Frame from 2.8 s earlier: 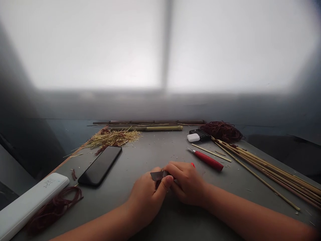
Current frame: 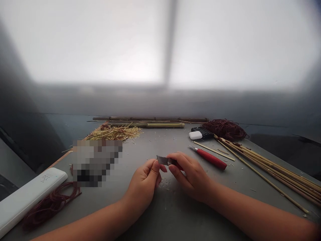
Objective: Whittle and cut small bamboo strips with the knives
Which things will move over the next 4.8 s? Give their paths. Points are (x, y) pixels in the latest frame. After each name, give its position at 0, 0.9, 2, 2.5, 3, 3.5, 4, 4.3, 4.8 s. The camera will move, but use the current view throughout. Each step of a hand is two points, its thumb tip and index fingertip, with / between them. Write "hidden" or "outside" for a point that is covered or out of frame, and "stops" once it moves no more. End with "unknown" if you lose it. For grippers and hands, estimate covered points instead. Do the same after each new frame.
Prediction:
utility knife with wide blade and orange-red handle: (170, 161) (168, 169) (166, 173) (166, 173) (166, 172) (167, 168) (167, 169) (167, 171) (167, 167)
small pointed bamboo strip: (159, 166) (161, 176) (162, 169) (162, 169) (162, 169) (162, 174) (162, 175) (163, 169) (163, 174)
left hand: (161, 159)/(164, 173) (172, 178)/(163, 185) (173, 177)/(165, 188) (173, 176)/(165, 188) (172, 176)/(160, 186) (172, 173)/(158, 184) (172, 172)/(163, 186) (172, 175)/(164, 189) (171, 172)/(159, 185)
right hand: (170, 164)/(166, 161) (168, 173)/(164, 172) (170, 176)/(167, 178) (170, 176)/(169, 179) (169, 176)/(169, 179) (169, 172)/(169, 175) (170, 172)/(168, 174) (170, 175)/(169, 178) (170, 171)/(169, 174)

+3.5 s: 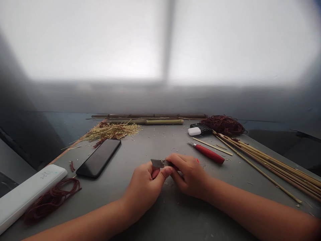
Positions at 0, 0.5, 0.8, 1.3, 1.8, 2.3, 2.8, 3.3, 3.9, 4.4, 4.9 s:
small pointed bamboo strip: (160, 169) (161, 170) (162, 164) (161, 169) (162, 164) (163, 165) (158, 168) (162, 164) (163, 171) (162, 162) (162, 163)
left hand: (170, 167)/(157, 178) (170, 167)/(161, 180) (171, 170)/(163, 184) (170, 167)/(158, 179) (173, 171)/(163, 181) (174, 173)/(159, 182) (173, 167)/(151, 177) (171, 170)/(164, 184) (170, 169)/(157, 182) (170, 167)/(166, 181) (170, 169)/(163, 183)

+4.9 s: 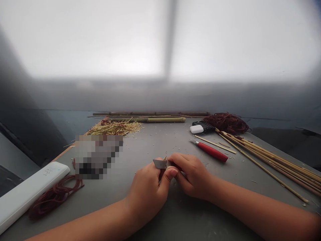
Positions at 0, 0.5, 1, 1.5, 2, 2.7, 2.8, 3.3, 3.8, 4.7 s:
utility knife with wide blade and orange-red handle: (168, 164) (168, 163) (167, 161) (168, 163) (168, 157) (167, 163) stops
small pointed bamboo strip: (165, 161) (165, 161) (163, 158) (165, 161) (163, 163) (164, 160) (164, 159) (165, 166) (163, 168) (165, 166)
left hand: (172, 168)/(166, 181) (173, 167)/(161, 181) (172, 164)/(166, 177) (173, 166)/(164, 179) (171, 162)/(155, 174) (172, 165)/(167, 179) (172, 166)/(164, 179) (171, 165)/(161, 179) (178, 168)/(167, 177) (177, 165)/(159, 176)
right hand: (170, 168)/(170, 171) (171, 167)/(171, 169) (170, 165)/(168, 167) (171, 166)/(170, 170) (170, 160)/(170, 163) (170, 167)/(169, 169) (170, 167)/(170, 170) (170, 165)/(170, 168) stops

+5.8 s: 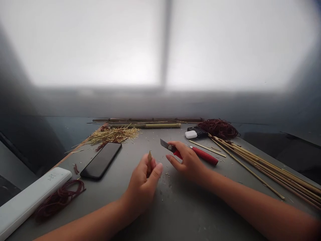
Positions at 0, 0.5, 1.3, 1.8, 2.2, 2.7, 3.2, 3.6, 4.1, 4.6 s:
utility knife with wide blade and orange-red handle: (173, 149) (178, 146) (182, 140) (177, 154) (178, 165) (178, 171) (176, 178) (178, 177) (179, 176) (178, 173)
small pointed bamboo strip: (149, 162) hidden hidden hidden (161, 167) (163, 169) (157, 161) (158, 166) (158, 168) (157, 165)
left hand: (161, 165)/(155, 173) (163, 182)/(161, 174) (157, 153)/(151, 146) (156, 141)/(148, 147) (165, 165)/(165, 180) (167, 166)/(165, 181) (160, 157)/(155, 159) (158, 156)/(154, 161) (162, 157)/(157, 164) (163, 159)/(161, 166)
right hand: (168, 155)/(166, 145) (172, 149)/(170, 142) (177, 142)/(176, 139) (175, 153)/(170, 153) (172, 159)/(167, 159) (172, 167)/(167, 171) (173, 168)/(166, 172) (167, 169)/(175, 178) (170, 165)/(180, 178) (169, 165)/(178, 176)

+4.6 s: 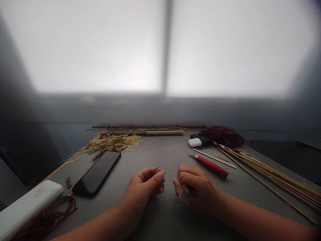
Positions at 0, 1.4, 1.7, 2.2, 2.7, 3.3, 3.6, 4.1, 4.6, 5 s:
utility knife with wide blade and orange-red handle: (186, 189) (189, 203) (192, 202) (193, 203) (188, 191) (189, 193) (189, 205) (189, 205) (186, 188) (187, 199)
small pointed bamboo strip: (160, 179) (157, 170) (156, 170) (158, 173) (158, 174) (158, 174) (153, 170) (154, 170) (168, 180) (169, 184)
left hand: (168, 172)/(165, 179) (166, 168)/(162, 180) (165, 168)/(161, 181) (168, 171)/(163, 182) (167, 172)/(164, 181) (168, 175)/(164, 180) (161, 169)/(157, 179) (162, 167)/(160, 176) (175, 182)/(174, 190) (178, 188)/(177, 192)
right hand: (175, 178)/(186, 193) (186, 195)/(187, 200) (185, 193)/(188, 200) (185, 195)/(190, 204) (185, 200)/(172, 197) (179, 201)/(160, 192) (179, 203)/(158, 194) (178, 205)/(160, 194) (177, 180)/(174, 183) (175, 184)/(174, 188)

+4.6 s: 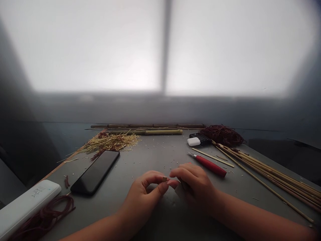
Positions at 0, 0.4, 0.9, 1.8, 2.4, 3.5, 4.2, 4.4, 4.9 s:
utility knife with wide blade and orange-red handle: (184, 187) (184, 197) (185, 192) (185, 193) (184, 193) (184, 194) (185, 194) (185, 189) (179, 182)
small pointed bamboo strip: (166, 179) (167, 183) (166, 182) (165, 184) (165, 184) (167, 186) (167, 183) (165, 180) (163, 178)
left hand: (173, 181)/(172, 189) (176, 187)/(175, 191) (140, 159)/(154, 161) (149, 162)/(152, 158) (146, 155)/(148, 182) (133, 155)/(153, 158) (173, 186)/(174, 200) (170, 182)/(169, 199) (171, 181)/(168, 194)

